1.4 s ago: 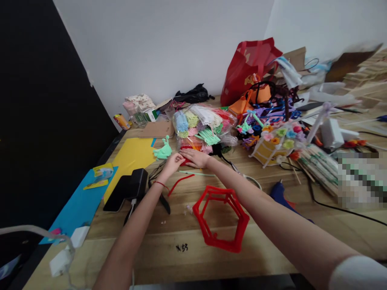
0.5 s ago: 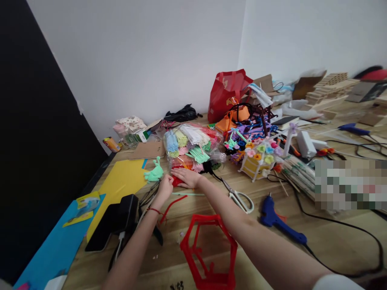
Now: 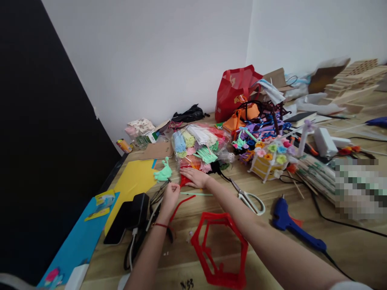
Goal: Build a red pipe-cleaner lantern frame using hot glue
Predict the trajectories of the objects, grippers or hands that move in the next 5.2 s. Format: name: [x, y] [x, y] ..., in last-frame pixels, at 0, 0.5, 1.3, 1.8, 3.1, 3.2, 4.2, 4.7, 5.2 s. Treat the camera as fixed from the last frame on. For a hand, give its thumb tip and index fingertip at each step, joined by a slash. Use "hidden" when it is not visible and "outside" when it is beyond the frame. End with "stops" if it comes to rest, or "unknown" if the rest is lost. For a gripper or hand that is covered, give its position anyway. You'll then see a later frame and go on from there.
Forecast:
red hexagonal lantern frame: [220, 249] [220, 249] [220, 249] [220, 249] [220, 249] [220, 249] [220, 249] [219, 189] [211, 180]
bunch of long red pipe cleaners: hidden [182, 181] [179, 192] [149, 199] [183, 157] [180, 154] hidden hidden hidden
left hand: [180, 188]/[178, 188] [180, 184]/[183, 183] [175, 207]/[179, 209] [143, 230]/[150, 233] [184, 180]/[179, 178] [183, 179]/[179, 178] unknown
right hand: [185, 186]/[180, 173] [185, 186]/[180, 174] [185, 186]/[180, 173] [186, 187]/[181, 174] [186, 186]/[180, 173] [186, 186]/[180, 173] [199, 196]/[192, 194] [223, 168]/[221, 172] [231, 176]/[232, 160]

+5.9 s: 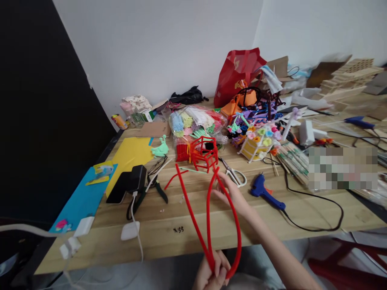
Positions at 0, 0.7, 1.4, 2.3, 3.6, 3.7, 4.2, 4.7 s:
bunch of long red pipe cleaners: [203, 226] [165, 196] [140, 193] [146, 190] [148, 183] [148, 183] [151, 181] [160, 161]
left hand: [224, 272]/[217, 278] [182, 208]/[178, 216] [165, 201]/[162, 209] [169, 202]/[166, 209] [166, 183]/[165, 191] [166, 181]/[164, 189] [162, 176]/[160, 182] [164, 154]/[161, 157]
right hand: [213, 191]/[213, 174] [209, 242]/[200, 220] [174, 267]/[173, 230] [184, 238]/[177, 233] [183, 237]/[174, 233] [184, 235]/[176, 230] [186, 233]/[181, 228] [194, 207]/[189, 208]

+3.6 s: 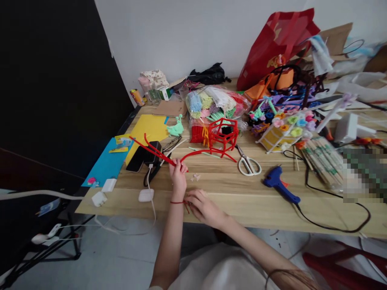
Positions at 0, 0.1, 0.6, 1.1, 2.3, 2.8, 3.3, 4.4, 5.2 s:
bunch of long red pipe cleaners: [163, 156] [163, 157] [167, 156] [178, 136] [193, 112] [190, 116] [167, 118] hidden [189, 123]
left hand: [180, 159]/[178, 166] [180, 157]/[178, 164] [177, 152]/[175, 157] [182, 131]/[180, 132] [195, 112]/[187, 117] [196, 113]/[189, 116] [190, 120]/[188, 123] unknown
right hand: [191, 208]/[184, 203] [192, 207]/[185, 201] [195, 205]/[191, 200] [207, 183]/[202, 183] [214, 173]/[214, 173] [215, 173]/[214, 173] [206, 175]/[202, 172] [210, 173]/[209, 171] [208, 186]/[203, 172]

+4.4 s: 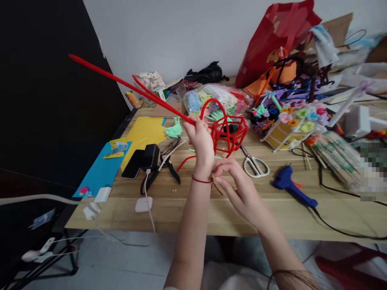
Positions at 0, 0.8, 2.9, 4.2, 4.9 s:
red hexagonal lantern frame: [230, 135] [230, 135] [266, 156] [234, 151] [234, 142]
bunch of long red pipe cleaners: hidden [188, 121] [200, 81] hidden [209, 141]
right hand: [216, 178]/[215, 176] [214, 194]/[208, 177] [236, 191]/[231, 168] [228, 162]/[227, 143] [227, 178]/[223, 169]

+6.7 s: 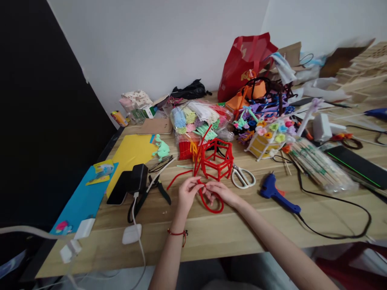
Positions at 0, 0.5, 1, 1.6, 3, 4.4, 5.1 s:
single long red pipe cleaner: [212, 203] [201, 210] [202, 213] [210, 211] [217, 207] [201, 212] [203, 215]
left hand: [202, 185]/[200, 178] [203, 184]/[203, 184] [209, 188]/[210, 188] [205, 185]/[208, 183] [207, 188]/[208, 181] [205, 184]/[205, 186] [207, 186]/[207, 187]
right hand: [207, 188]/[203, 194] [205, 197]/[201, 197] [206, 196]/[203, 197] [206, 191]/[205, 192] [208, 187]/[205, 188] [208, 190]/[205, 190] [207, 190]/[205, 188]

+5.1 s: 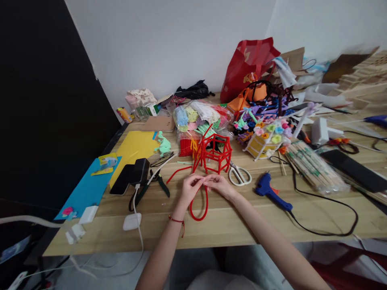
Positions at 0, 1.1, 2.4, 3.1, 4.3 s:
single long red pipe cleaner: [199, 206] [199, 192] [200, 201] [210, 203] [206, 199]
left hand: [205, 180]/[205, 181] [201, 176]/[202, 172] [208, 182]/[209, 190] [207, 181]/[208, 192] [209, 181]/[211, 189]
right hand: [204, 184]/[203, 182] [208, 180]/[207, 177] [207, 180]/[206, 174] [208, 180]/[206, 176] [210, 179]/[211, 181]

